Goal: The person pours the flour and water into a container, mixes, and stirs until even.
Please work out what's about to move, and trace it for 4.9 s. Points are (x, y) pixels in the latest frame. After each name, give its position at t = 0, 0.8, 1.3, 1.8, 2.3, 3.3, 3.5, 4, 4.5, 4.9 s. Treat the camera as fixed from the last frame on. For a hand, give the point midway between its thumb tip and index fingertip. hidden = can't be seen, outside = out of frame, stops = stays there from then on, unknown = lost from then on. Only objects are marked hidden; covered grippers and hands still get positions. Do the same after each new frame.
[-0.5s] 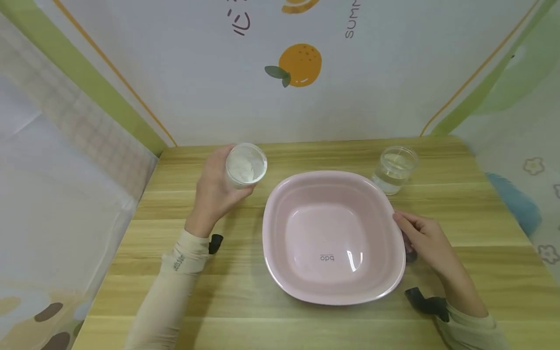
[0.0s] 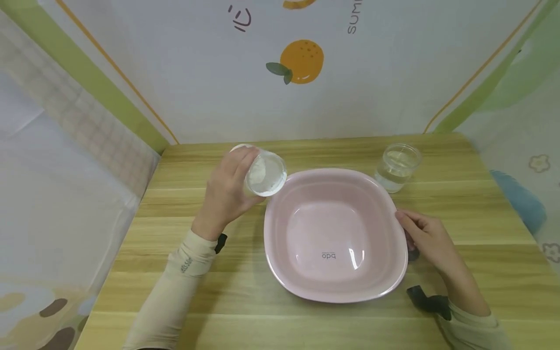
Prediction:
clear plastic jar of flour: (261, 171) (284, 182) (302, 190) (307, 190) (311, 189) (314, 191) (314, 189) (311, 186) (315, 190) (312, 186)
left hand: (259, 174) (290, 189) (308, 195) (312, 197) (315, 203) (318, 205) (316, 204) (315, 201) (317, 206) (315, 201)

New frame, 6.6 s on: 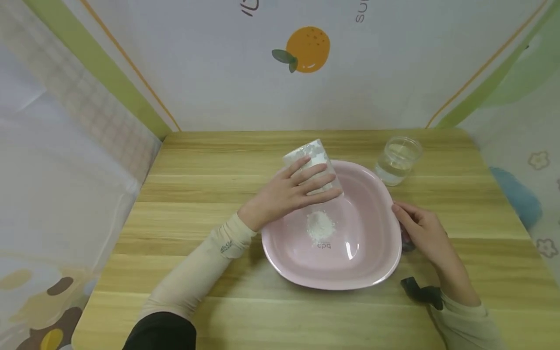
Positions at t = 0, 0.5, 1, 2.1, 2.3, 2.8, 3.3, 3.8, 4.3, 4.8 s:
clear plastic jar of flour: (313, 170) (315, 172) (317, 171) (319, 182) (325, 185) (315, 176) (306, 168) (249, 153) (238, 165) (241, 169)
left hand: (317, 186) (318, 188) (319, 187) (323, 189) (322, 186) (313, 172) (304, 164) (245, 147) (230, 157) (235, 162)

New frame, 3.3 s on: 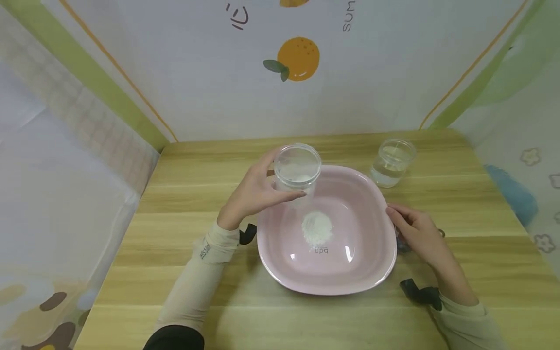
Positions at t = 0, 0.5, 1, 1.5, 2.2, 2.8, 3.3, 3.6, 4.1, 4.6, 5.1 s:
clear plastic jar of flour: (297, 172) (243, 160) (233, 172) (237, 176) (243, 177) stops
left hand: (297, 169) (240, 154) (227, 165) (232, 169) (237, 172) (222, 187) (252, 213) (260, 212) stops
right hand: (381, 209) (381, 208) (381, 208) (382, 207) (381, 208) (380, 210) (380, 211) (380, 210) (390, 204) (397, 194) (409, 175)

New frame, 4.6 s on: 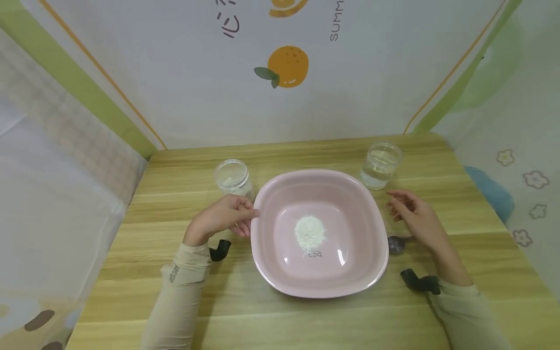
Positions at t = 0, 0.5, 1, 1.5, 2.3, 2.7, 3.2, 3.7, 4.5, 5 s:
clear plastic water jar: (380, 166) (380, 166) (380, 166) (380, 166) (381, 167) (380, 168) (380, 168) (382, 168) (388, 162) (389, 157)
right hand: (386, 195) (397, 177) (395, 171) (387, 167) (380, 162) (379, 161) (378, 161) (380, 163) (384, 159) (385, 155)

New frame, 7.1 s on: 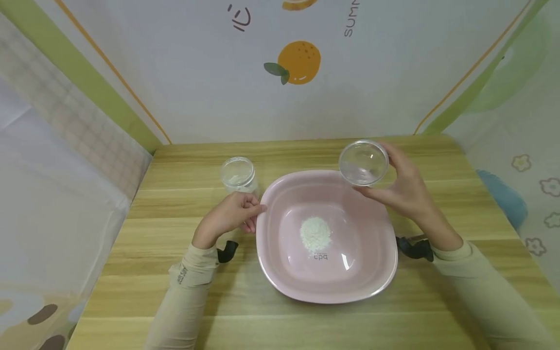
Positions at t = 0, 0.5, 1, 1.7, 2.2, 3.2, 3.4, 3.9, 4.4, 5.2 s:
clear plastic water jar: (364, 164) (361, 166) (358, 167) (355, 169) (353, 169) (351, 172) (351, 172) (350, 173) (345, 175) (343, 178)
right hand: (359, 169) (358, 170) (358, 169) (356, 169) (354, 169) (351, 172) (352, 172) (350, 173) (345, 175) (343, 177)

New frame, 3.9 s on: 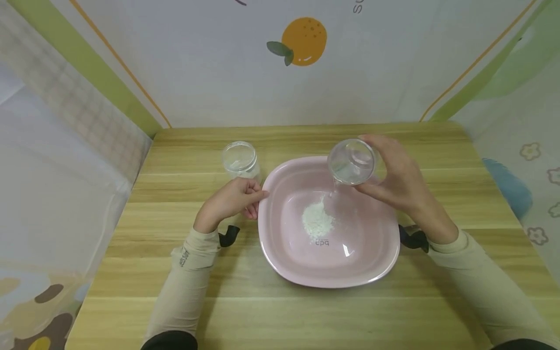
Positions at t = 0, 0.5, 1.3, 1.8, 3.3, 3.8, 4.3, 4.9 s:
clear plastic water jar: (354, 161) (350, 163) (348, 166) (346, 167) stops
right hand: (355, 161) (350, 163) (348, 165) (345, 166) stops

